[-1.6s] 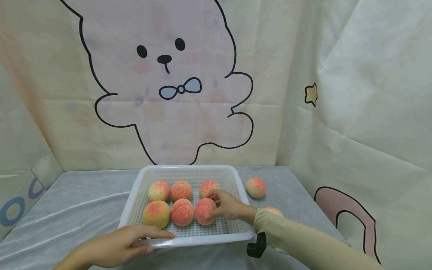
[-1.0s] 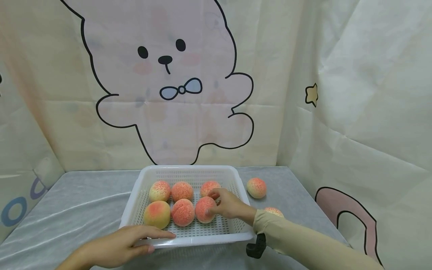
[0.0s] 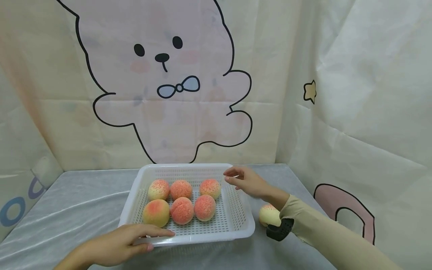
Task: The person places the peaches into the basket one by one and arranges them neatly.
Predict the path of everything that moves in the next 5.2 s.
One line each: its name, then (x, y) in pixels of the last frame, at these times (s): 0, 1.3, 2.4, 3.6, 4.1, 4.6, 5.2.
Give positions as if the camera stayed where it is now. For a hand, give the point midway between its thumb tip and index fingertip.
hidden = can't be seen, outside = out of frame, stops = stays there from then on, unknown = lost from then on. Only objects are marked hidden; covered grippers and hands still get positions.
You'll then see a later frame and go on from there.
pale yellow peach with red speckles: (270, 216) (270, 216) (270, 216) (271, 209) (267, 200) (261, 193) (242, 200)
right hand: (227, 179) (263, 190) (275, 202) (276, 203) (274, 194) (267, 187) (245, 195)

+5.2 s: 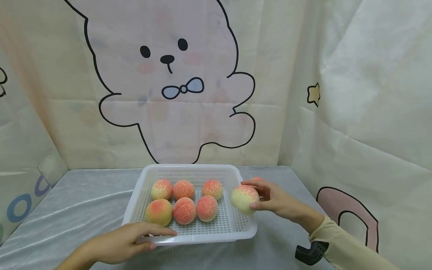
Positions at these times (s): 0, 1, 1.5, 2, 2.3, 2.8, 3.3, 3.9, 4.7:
pale yellow peach with red speckles: (245, 200) (225, 213) (224, 220) (224, 222) stops
right hand: (247, 196) (224, 214) (224, 223) (223, 225) (223, 223) (224, 208) (233, 188) (255, 174) (266, 174)

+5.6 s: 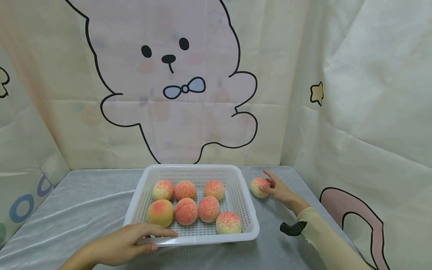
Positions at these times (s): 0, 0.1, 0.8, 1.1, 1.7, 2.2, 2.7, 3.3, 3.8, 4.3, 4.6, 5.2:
pink and yellow peach: (260, 187) (260, 188) (259, 188) (261, 184) (261, 179) (254, 173) (242, 174) (226, 185) (217, 196) (210, 209) (207, 215) (204, 221)
right hand: (265, 180) (263, 181) (261, 185) (263, 181) (263, 175) (258, 170) (244, 172) (227, 183) (216, 194) (210, 206) (207, 212) (204, 219)

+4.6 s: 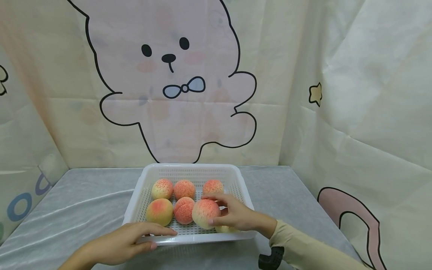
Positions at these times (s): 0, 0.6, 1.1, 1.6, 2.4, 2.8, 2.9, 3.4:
pink and yellow peach: (206, 214) (203, 220) (202, 223) stops
right hand: (206, 211) (203, 218) (202, 222) (201, 222) (203, 224) stops

